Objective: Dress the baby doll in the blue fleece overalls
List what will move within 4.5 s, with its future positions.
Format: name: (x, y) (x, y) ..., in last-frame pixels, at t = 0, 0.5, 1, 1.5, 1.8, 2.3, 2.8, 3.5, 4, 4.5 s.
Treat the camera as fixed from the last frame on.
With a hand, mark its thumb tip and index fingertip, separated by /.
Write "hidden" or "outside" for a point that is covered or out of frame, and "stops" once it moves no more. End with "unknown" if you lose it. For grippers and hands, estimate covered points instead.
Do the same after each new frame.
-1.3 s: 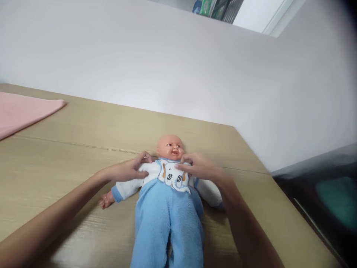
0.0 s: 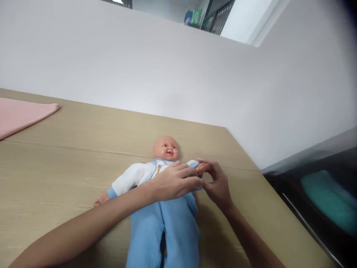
left hand: (198, 187)/(200, 185) (197, 180)/(195, 178) (189, 172)/(186, 173) (183, 166)/(182, 168) (178, 164)/(177, 166) (176, 164)/(178, 167) (167, 165)/(175, 165) (168, 178)/(170, 179) (143, 185)/(139, 187) (141, 176)/(138, 180)
right hand: (192, 176)/(197, 163) (194, 191)/(188, 185) (199, 176)/(196, 181) (192, 169)/(191, 172) (187, 169)/(187, 170) (190, 161)/(186, 164) (205, 191)/(194, 179) (191, 196)/(189, 189) (191, 188)/(189, 192) (185, 185)/(185, 188)

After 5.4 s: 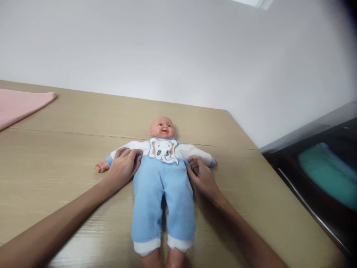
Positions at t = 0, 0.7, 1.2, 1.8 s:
baby doll in white top: (163, 155) (162, 153) (161, 153) (157, 150)
blue fleece overalls: (163, 187) (163, 186) (161, 187) (155, 186)
left hand: (140, 157)/(140, 157) (179, 157)/(182, 149) (186, 155)/(190, 146) (167, 135)/(164, 130)
right hand: (186, 165)/(188, 162) (201, 164)/(204, 154) (205, 166)/(208, 152) (176, 166)/(170, 158)

